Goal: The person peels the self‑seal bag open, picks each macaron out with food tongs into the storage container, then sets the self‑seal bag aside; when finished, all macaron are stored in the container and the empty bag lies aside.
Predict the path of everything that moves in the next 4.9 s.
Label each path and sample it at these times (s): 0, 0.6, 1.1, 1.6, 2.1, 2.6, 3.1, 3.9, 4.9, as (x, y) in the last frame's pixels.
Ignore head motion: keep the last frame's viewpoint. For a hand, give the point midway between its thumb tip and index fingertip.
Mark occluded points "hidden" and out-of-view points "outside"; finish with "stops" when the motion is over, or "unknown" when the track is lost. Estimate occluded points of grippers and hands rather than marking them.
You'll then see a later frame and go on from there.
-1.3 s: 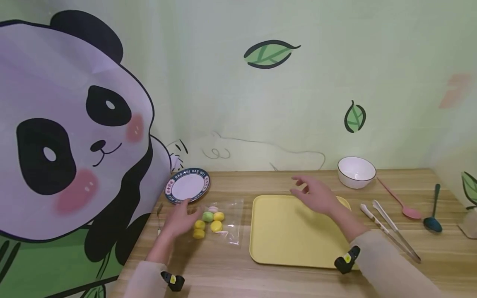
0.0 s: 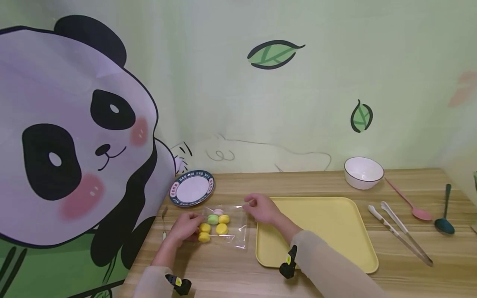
right hand: (241, 199) (242, 201) (245, 200) (242, 200) (246, 201) (242, 205) (245, 207) (239, 217) (236, 219)

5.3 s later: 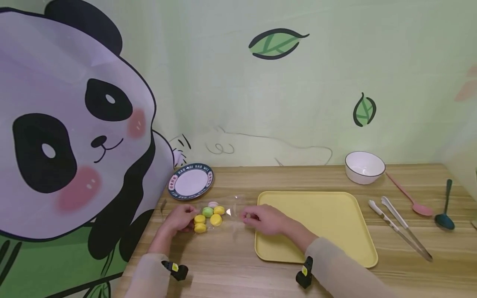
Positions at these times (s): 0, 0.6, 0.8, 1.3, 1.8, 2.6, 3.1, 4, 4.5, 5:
right hand: (240, 215) (239, 218) (240, 222) (244, 223) (241, 229) (242, 211) (242, 211) (243, 212) (243, 211) (297, 199)

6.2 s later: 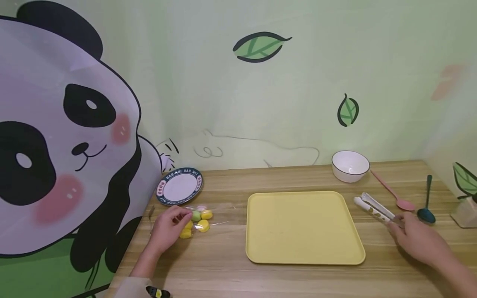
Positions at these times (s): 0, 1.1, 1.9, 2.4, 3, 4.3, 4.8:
white-tipped food tongs: (383, 214) (290, 205) (245, 213) (229, 212) (254, 211) (350, 214) (339, 207)
yellow macaron: (206, 214) (206, 214) (206, 214) (206, 214) (229, 213) (318, 208) (315, 211)
right hand: (375, 215) (284, 204) (242, 208) (231, 209) (254, 207) (345, 214) (333, 207)

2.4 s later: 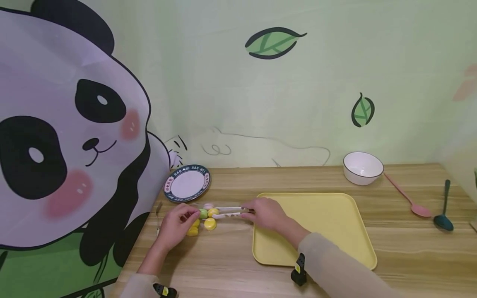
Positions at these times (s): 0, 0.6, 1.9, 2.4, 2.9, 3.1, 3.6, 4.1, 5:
white-tipped food tongs: (237, 212) (262, 211) (362, 218) (350, 211) (299, 210) (280, 211) (259, 215) (238, 218) (236, 216)
yellow macaron: (213, 213) (236, 212) (328, 210) (325, 213) stops
right hand: (238, 208) (262, 207) (356, 218) (344, 210) (296, 207) (279, 208) (260, 210) (242, 213) (238, 211)

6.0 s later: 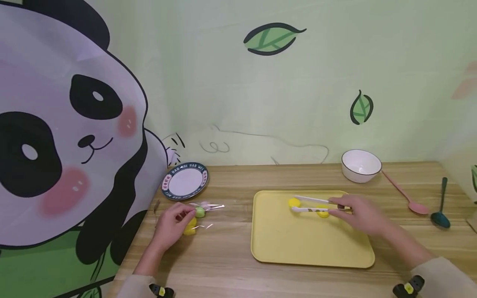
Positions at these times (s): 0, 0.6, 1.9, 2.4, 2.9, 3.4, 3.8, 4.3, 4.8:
white-tipped food tongs: (323, 206) (329, 210) (266, 205) (239, 209) (225, 209) (224, 209) (225, 209) (227, 210) (248, 210)
green macaron: (200, 212) (200, 212) (200, 212) (200, 212) (200, 212) (200, 212) (200, 212) (200, 212) (219, 210)
right hand: (318, 203) (323, 206) (264, 202) (239, 204) (227, 204) (226, 204) (226, 205) (227, 206) (248, 206)

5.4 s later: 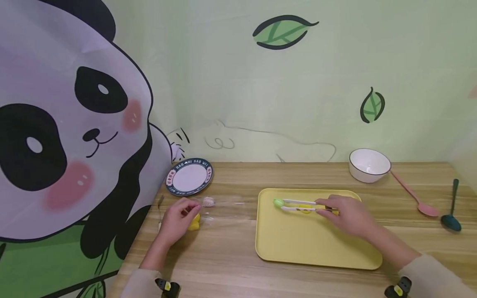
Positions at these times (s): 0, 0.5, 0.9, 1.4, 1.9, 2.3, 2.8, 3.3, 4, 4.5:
white-tipped food tongs: (312, 206) (317, 207) (317, 209) (291, 205) (256, 204) (237, 202) (232, 203) (247, 205) (344, 210) (386, 224)
pink macaron: (208, 201) (208, 201) (208, 201) (208, 201) (208, 201) (208, 201) (207, 202) (221, 205) (311, 202) (351, 212)
right hand: (307, 203) (313, 204) (312, 207) (286, 203) (255, 201) (237, 199) (231, 201) (247, 202) (341, 209) (381, 222)

